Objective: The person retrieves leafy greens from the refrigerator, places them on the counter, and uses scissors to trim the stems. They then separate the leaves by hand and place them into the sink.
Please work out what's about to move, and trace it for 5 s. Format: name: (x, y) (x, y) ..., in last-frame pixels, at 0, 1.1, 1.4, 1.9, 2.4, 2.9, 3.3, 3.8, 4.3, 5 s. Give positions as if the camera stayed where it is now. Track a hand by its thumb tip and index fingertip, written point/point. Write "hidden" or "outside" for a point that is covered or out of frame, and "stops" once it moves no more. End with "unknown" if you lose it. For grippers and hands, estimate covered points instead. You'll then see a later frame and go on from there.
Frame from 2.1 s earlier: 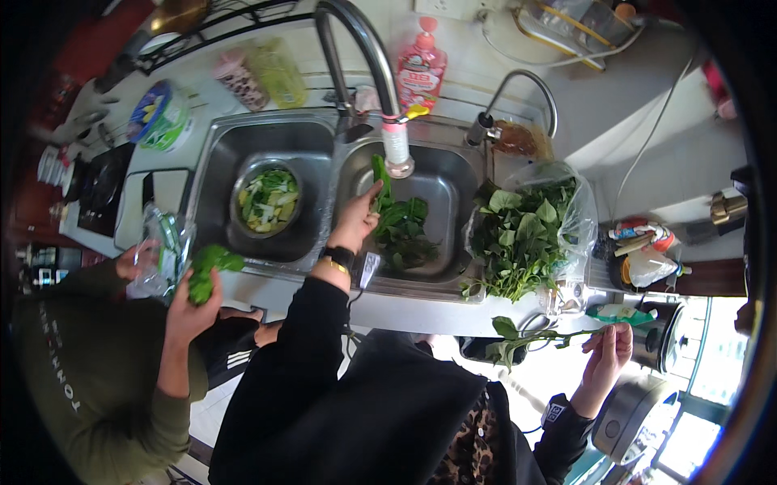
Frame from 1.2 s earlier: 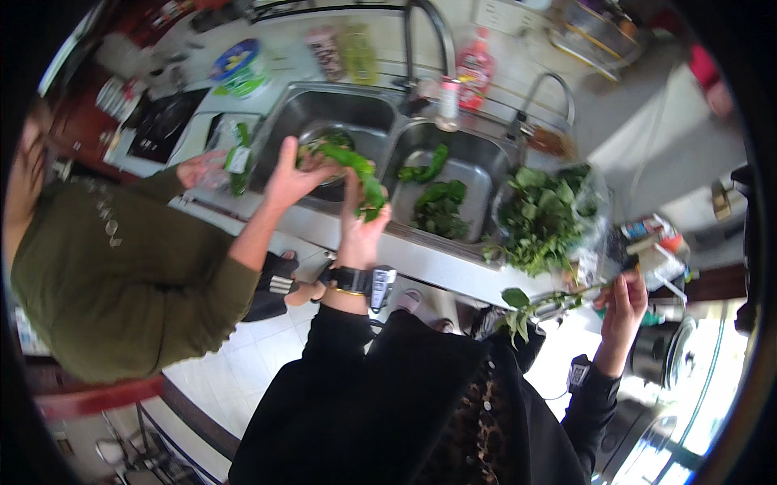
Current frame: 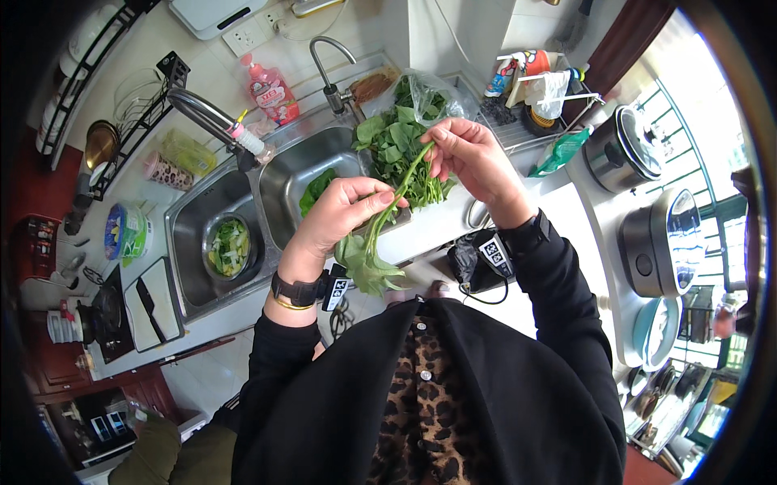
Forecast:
leafy green stem: (386, 216) (385, 202) (386, 201) (375, 193) (363, 206) (369, 209) (389, 210) (516, 251) hidden hidden
left hand: (391, 198)/(401, 203) (388, 187)/(384, 181) (385, 186)/(382, 184) (365, 175)/(373, 191) (367, 190)/(374, 205) (369, 199)/(379, 213) (361, 186)/(362, 197) (320, 180)/(323, 179) (330, 184)/(337, 181) (426, 211)/(433, 191)
right hand: (436, 129)/(422, 138) (379, 125)/(396, 136) (372, 125)/(393, 137) (399, 103)/(403, 120) (388, 118)/(389, 132) (395, 127)/(404, 135) (426, 193)/(433, 193) (525, 246)/(525, 241) (438, 197)/(440, 200) (458, 83)/(458, 82)

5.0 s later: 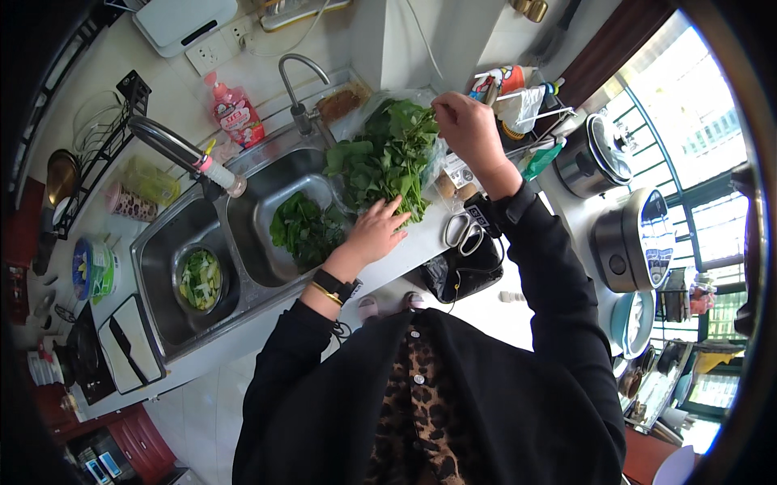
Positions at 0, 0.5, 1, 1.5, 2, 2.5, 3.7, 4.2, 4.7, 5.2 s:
branching leafy green stem: (403, 143) (438, 88) (438, 108) (408, 154) (394, 218) (395, 224) (422, 219) (415, 224) (401, 217) (394, 224)
left hand: (403, 233)/(408, 213) (392, 238)/(398, 219) (358, 217)/(361, 202) (399, 154)/(400, 132) (388, 179)/(392, 171) (379, 189)/(382, 183) (407, 170)/(407, 166) (402, 172)/(405, 178) (396, 181)/(402, 184) (404, 187)/(407, 194)
right hand: (439, 106)/(439, 105) (507, 64)/(495, 59) (491, 84)/(479, 79) (448, 131)/(438, 128) (431, 148)/(423, 151) (415, 156)/(410, 161) (414, 156)/(422, 160) (410, 160)/(414, 169) (413, 147)/(420, 161) (415, 153)/(423, 162)

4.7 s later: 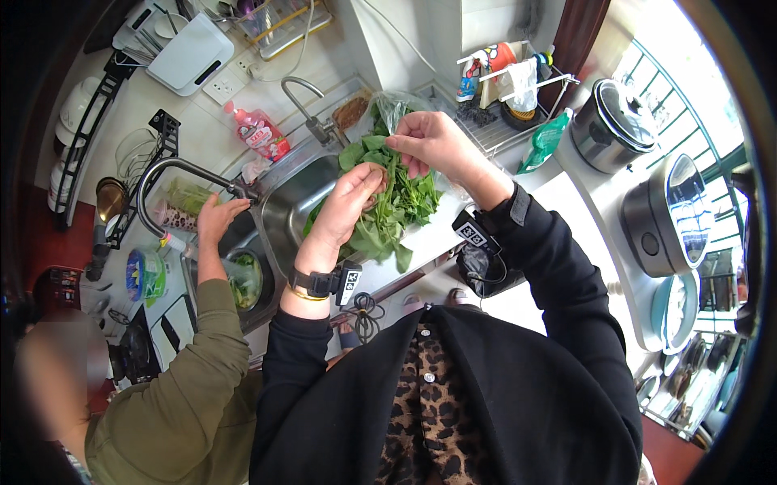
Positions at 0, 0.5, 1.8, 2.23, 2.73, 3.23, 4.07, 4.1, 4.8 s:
branching leafy green stem: (388, 206) (383, 213) (379, 216) (383, 207) (395, 210) (387, 202) (407, 178) (406, 180) (396, 201)
left hand: (381, 174)/(390, 176) (390, 179)/(396, 185) (377, 189)/(374, 192) (358, 185)/(368, 191) (387, 199)/(402, 204) (366, 191)/(369, 204) (277, 180)/(291, 194) (296, 179)/(314, 185) (390, 195)/(394, 194)
right hand: (388, 141)/(399, 152) (390, 146)/(401, 153) (355, 151)/(368, 155) (390, 120)/(394, 138) (404, 119)/(403, 137) (399, 116)/(400, 136) (460, 80)/(450, 92) (449, 83)/(441, 96) (381, 101)/(389, 119)

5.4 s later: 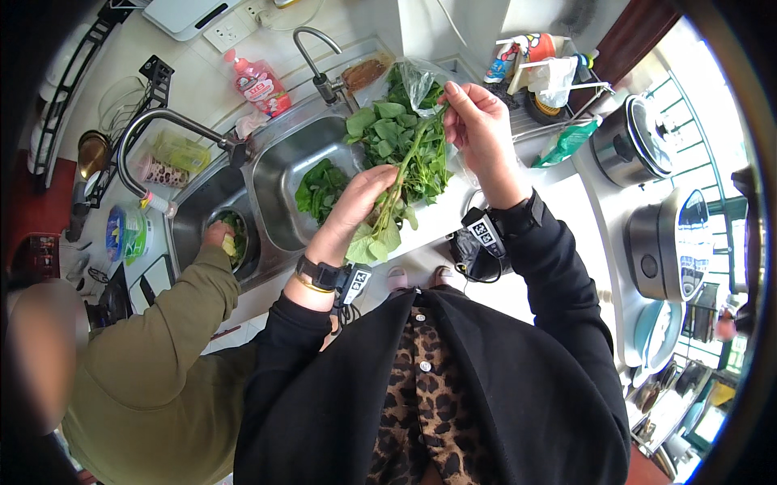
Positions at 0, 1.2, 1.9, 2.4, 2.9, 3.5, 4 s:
handful of green peppers: (316, 188) hidden (324, 182) (335, 185) (339, 184) (305, 172) (302, 175)
branching leafy green stem: (398, 182) (468, 198) hidden hidden hidden hidden hidden
leafy green sprig: hidden hidden hidden hidden (430, 172) (421, 136) (415, 121)
left hand: (391, 175)/(398, 187) (313, 165)/(320, 172) (316, 194)/(312, 179) (337, 198)/(319, 168) (344, 207)/(333, 170) (321, 186)/(297, 167) (358, 172)/(360, 159)
right hand: (449, 84)/(443, 101) (501, 198)/(495, 194) (530, 317)/(534, 302) (474, 237)/(473, 222) (438, 188)/(451, 178) (461, 153)/(462, 148) (475, 121)/(472, 116)

